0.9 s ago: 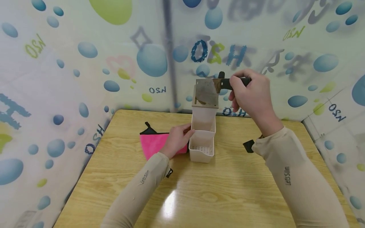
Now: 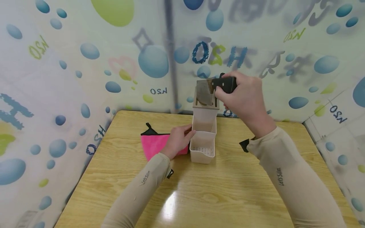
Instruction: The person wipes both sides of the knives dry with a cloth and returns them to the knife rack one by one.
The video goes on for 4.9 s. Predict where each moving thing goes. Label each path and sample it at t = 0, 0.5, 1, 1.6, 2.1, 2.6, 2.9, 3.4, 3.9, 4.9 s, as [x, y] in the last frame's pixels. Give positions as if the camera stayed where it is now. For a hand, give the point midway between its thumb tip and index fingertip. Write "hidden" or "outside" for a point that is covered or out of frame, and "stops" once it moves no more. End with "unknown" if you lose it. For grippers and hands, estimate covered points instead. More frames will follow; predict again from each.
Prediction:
broad-bladed kitchen knife with black handle: [212, 88] [211, 86] [209, 86] [207, 82] [204, 80] [201, 79] [200, 78] [199, 78] [199, 81] [198, 85]
right hand: [218, 84] [216, 83] [212, 80] [206, 75] [204, 74] [200, 74] [197, 73] [196, 75] [196, 78] [196, 80]

